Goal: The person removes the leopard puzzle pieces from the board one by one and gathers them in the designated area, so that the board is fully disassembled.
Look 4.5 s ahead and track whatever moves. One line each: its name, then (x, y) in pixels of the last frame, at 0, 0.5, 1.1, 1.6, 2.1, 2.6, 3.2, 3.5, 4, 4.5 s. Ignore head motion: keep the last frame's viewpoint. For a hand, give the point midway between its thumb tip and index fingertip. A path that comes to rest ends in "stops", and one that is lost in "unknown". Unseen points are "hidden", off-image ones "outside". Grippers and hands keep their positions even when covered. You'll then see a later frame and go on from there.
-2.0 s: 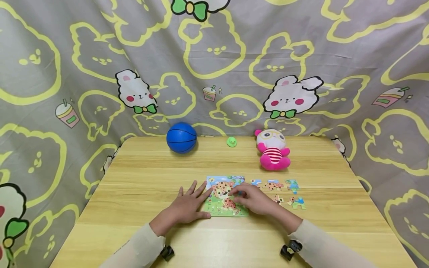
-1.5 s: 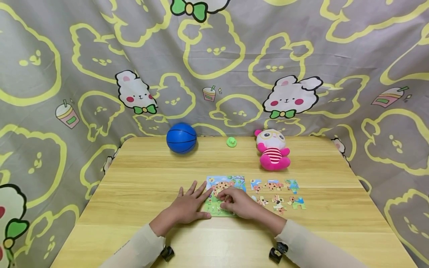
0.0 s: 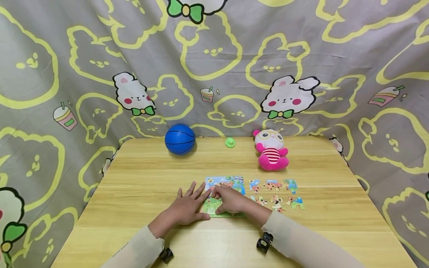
green grass corner puzzle piece: (212, 206) (213, 206) (213, 205) (213, 205) (215, 203) (219, 205) (233, 206) (244, 209) (258, 218) (260, 223)
right hand: (214, 209) (216, 206) (213, 202) (214, 199) (215, 198) (218, 198) (234, 200) (245, 203) (258, 211) (260, 216)

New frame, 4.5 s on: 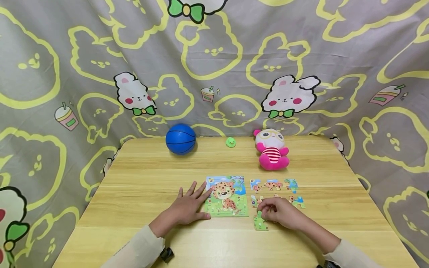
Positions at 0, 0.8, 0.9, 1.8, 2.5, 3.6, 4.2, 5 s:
right hand: (261, 215) (261, 215) (261, 214) (249, 209) (231, 205) (227, 205) (230, 209) (228, 205)

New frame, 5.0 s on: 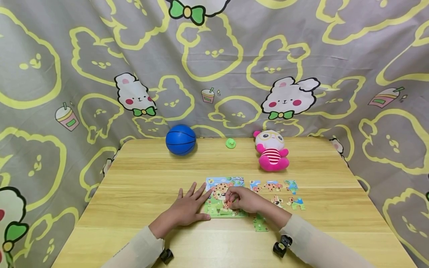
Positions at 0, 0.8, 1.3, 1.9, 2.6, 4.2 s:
leopard body puzzle piece: (226, 208) (227, 208) (233, 208) (251, 213) (275, 220) (283, 224)
right hand: (228, 206) (229, 205) (235, 205) (254, 209) (278, 215) (284, 219)

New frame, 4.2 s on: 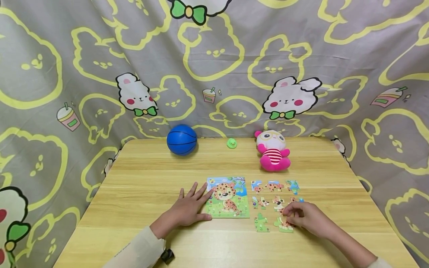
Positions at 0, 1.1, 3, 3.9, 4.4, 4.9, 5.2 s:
green corner puzzle piece with leopard tail: (241, 207) (241, 207) (240, 206) (241, 207) (244, 206) (255, 206) (262, 209)
right hand: (286, 220) (259, 210) (237, 207) (237, 203) (242, 201) (253, 202) (260, 203)

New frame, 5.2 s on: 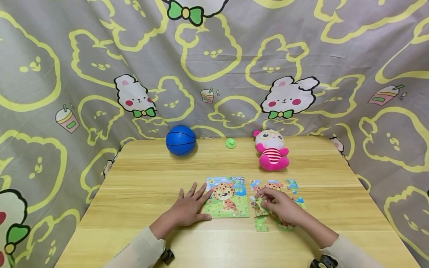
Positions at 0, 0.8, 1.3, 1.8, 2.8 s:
green corner puzzle piece with leopard tail: (261, 208) (286, 214) (304, 220) (306, 223) (306, 223)
right hand: (259, 203) (283, 206) (301, 214) stops

